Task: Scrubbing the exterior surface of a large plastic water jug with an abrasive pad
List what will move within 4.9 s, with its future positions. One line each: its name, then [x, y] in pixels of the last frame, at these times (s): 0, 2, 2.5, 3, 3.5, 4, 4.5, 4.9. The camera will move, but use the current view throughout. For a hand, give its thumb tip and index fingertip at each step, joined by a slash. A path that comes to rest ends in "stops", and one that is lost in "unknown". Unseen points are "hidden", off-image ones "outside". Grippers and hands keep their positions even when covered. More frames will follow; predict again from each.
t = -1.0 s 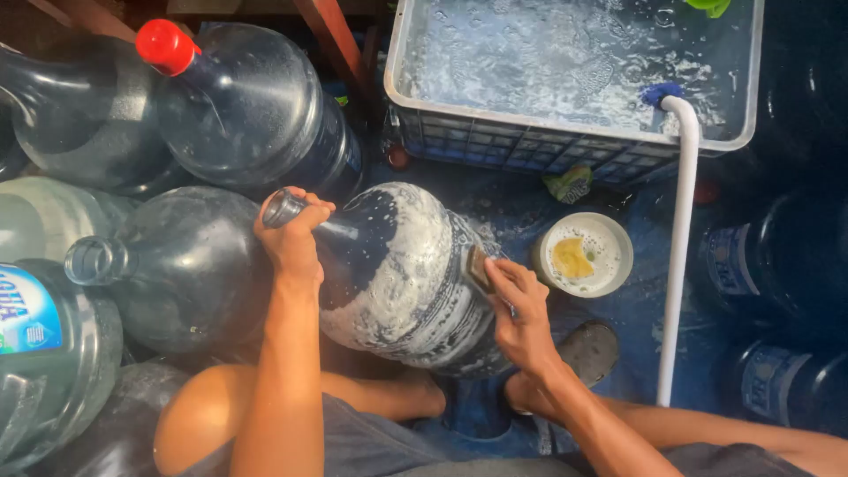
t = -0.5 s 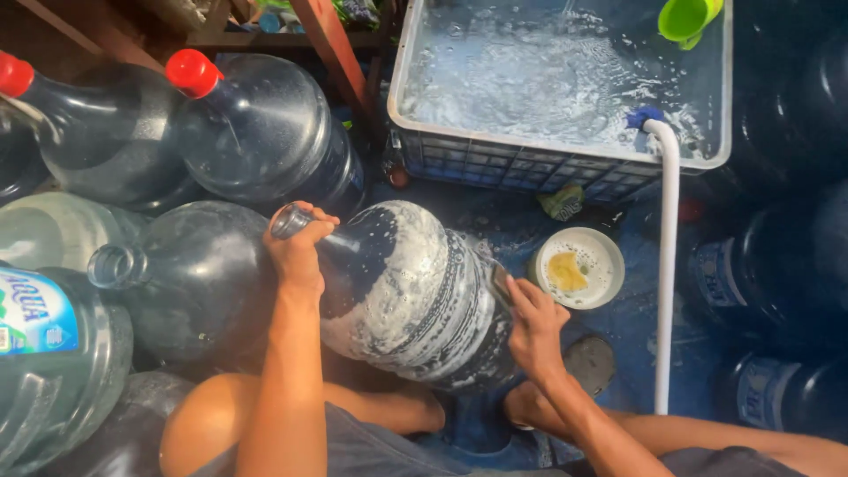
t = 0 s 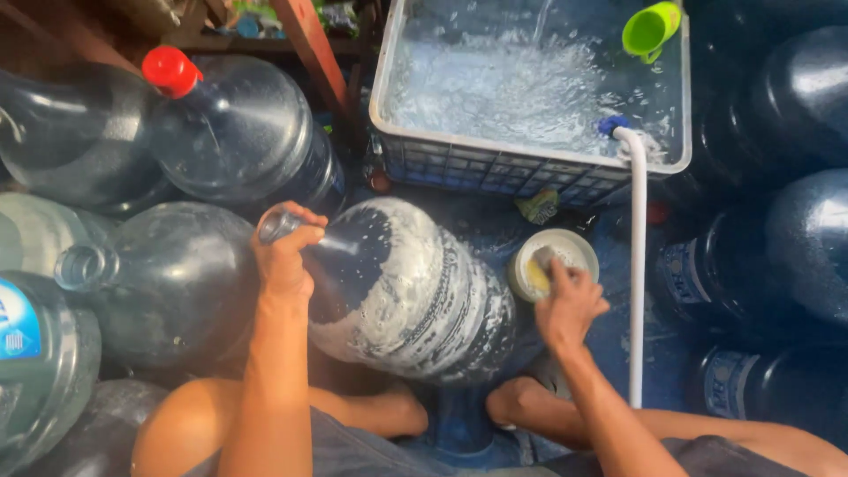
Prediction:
large soapy plastic water jug: [395, 289] [381, 187] [384, 195] [392, 220] [395, 254] [380, 263] [388, 261] [376, 255]
small grey-brown abrasive pad: [545, 261] hidden hidden [556, 244] [535, 241] [512, 237] [489, 234] [463, 242]
left hand: [324, 235]/[301, 215] [318, 176]/[301, 165] [313, 184]/[297, 175] [319, 183]/[293, 174] [320, 217]/[287, 205] [309, 217]/[279, 202] [310, 208]/[273, 201] [295, 209]/[260, 208]

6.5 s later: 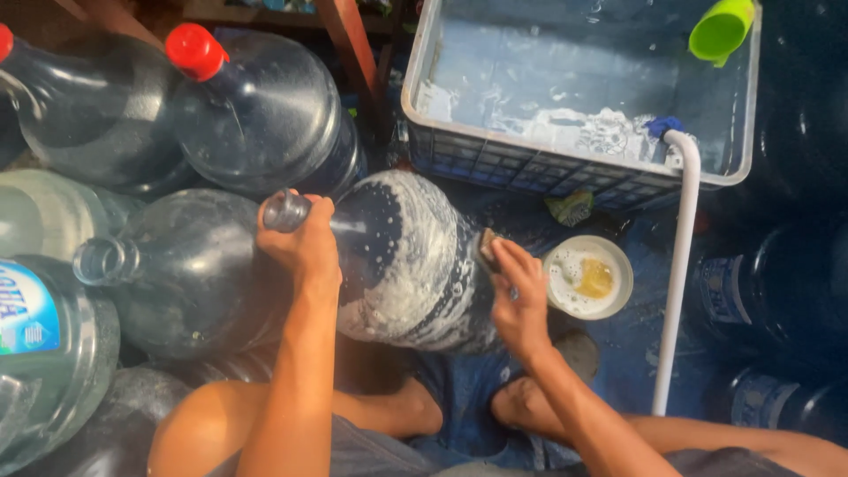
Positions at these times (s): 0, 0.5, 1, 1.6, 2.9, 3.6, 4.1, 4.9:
small grey-brown abrasive pad: [488, 249] [466, 312] [486, 304] [484, 288] [472, 282] [572, 263] [508, 268] [522, 267]
left hand: [331, 206]/[292, 195] [313, 205]/[276, 200] [306, 209]/[268, 212] [307, 208]/[275, 206] [322, 220]/[292, 212] [320, 217]/[278, 217] [313, 214]/[272, 216] [323, 215]/[283, 210]
right hand: [496, 278]/[493, 250] [484, 326]/[467, 308] [503, 323]/[487, 305] [465, 307]/[485, 279] [458, 307]/[477, 276] [566, 280]/[569, 261] [497, 293]/[505, 266] [523, 297]/[521, 263]

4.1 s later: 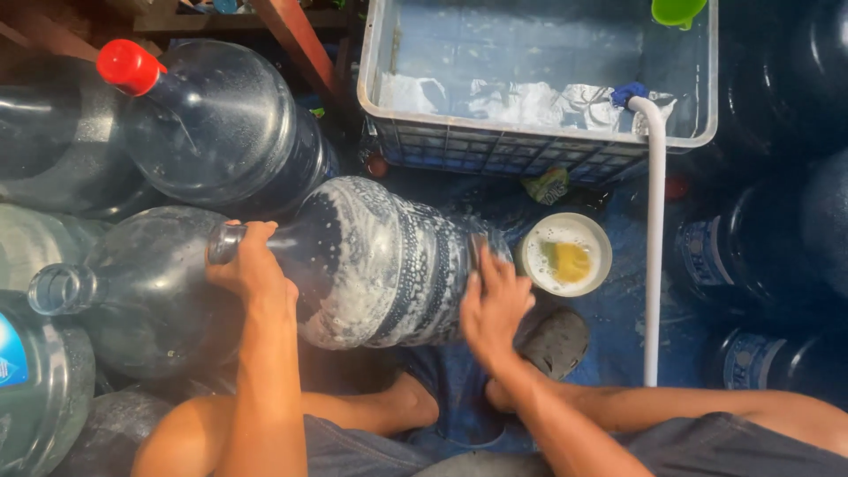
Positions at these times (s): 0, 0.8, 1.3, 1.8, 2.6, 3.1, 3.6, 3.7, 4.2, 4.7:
small grey-brown abrasive pad: [478, 252] [493, 249] [464, 253] [495, 255] [458, 258] [552, 254] [481, 292] [483, 290] [488, 255] [464, 261]
left hand: [275, 218]/[235, 223] [284, 217]/[245, 216] [296, 210]/[256, 205] [293, 218]/[260, 209] [293, 219]/[262, 208] [264, 215]/[216, 250] [273, 222]/[245, 220] [276, 226]/[250, 221] [282, 229]/[258, 212] [283, 231]/[263, 213]
right hand: [472, 278]/[479, 250] [500, 279]/[493, 245] [484, 282]/[474, 251] [503, 277]/[489, 248] [483, 288]/[464, 254] [553, 269]/[551, 251] [465, 313]/[483, 283] [467, 314]/[482, 285] [502, 284]/[492, 252] [490, 290]/[476, 260]

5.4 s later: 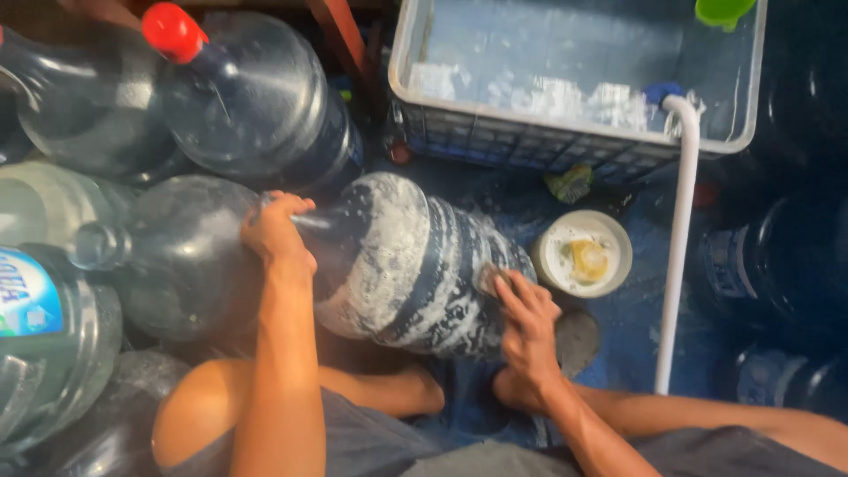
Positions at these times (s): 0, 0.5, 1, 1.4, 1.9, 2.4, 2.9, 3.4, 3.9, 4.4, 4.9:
small grey-brown abrasive pad: [490, 280] [526, 265] [469, 294] [472, 306] [573, 249] [513, 256] [493, 225] [516, 252] [508, 239] [486, 293] [522, 262]
left hand: [303, 209]/[282, 199] [306, 209]/[280, 204] [299, 216]/[275, 213] [301, 216]/[265, 221] [305, 214]/[277, 220] [301, 217]/[279, 212] [328, 226]/[307, 207] [303, 214]/[271, 217] [296, 214]/[274, 212] stops
right hand: [511, 304]/[500, 276] [533, 303]/[528, 272] [498, 322]/[482, 293] [502, 330]/[485, 305] [571, 274]/[570, 257] [498, 286]/[513, 258] [500, 229]/[496, 220] [501, 284]/[516, 259] [508, 277]/[514, 242] [521, 309]/[494, 287] [538, 310]/[519, 269]

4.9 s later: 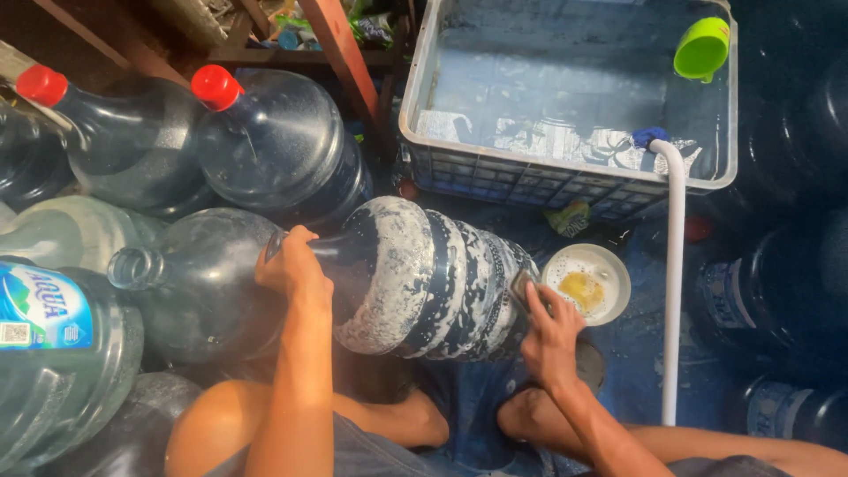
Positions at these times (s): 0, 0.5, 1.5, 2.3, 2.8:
large soapy plastic water jug: [415, 280] [421, 287] [411, 298] [423, 283] [435, 266]
small grey-brown abrasive pad: [525, 290] [491, 246] [498, 297] [579, 280] [583, 286]
left hand: [312, 239]/[294, 241] [326, 234]/[296, 233] [327, 237]/[309, 232] [335, 232]/[300, 216] [345, 268]/[324, 235]
right hand: [541, 338]/[522, 297] [507, 277]/[500, 241] [492, 323]/[502, 289] [578, 305]/[581, 278] [590, 307]/[585, 284]

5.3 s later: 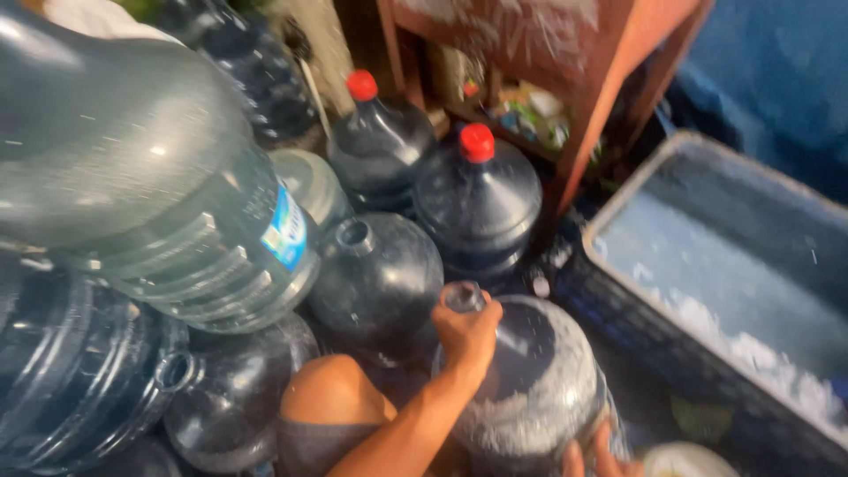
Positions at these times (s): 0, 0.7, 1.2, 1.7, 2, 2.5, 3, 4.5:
large soapy plastic water jug: [523, 382] [540, 371] [537, 376] [548, 376] [539, 383] [544, 373] [546, 373] [546, 385]
small grey-brown abrasive pad: [592, 431] [608, 428] [619, 426] [584, 468] [614, 390] [619, 430] [580, 456] [603, 417]
left hand: [491, 309]/[477, 294] [518, 310]/[507, 296] [500, 294]/[486, 281] [493, 293]/[474, 280] [502, 308]/[486, 290] [501, 294]/[486, 280] [493, 292]/[477, 280] [497, 304]/[479, 286]

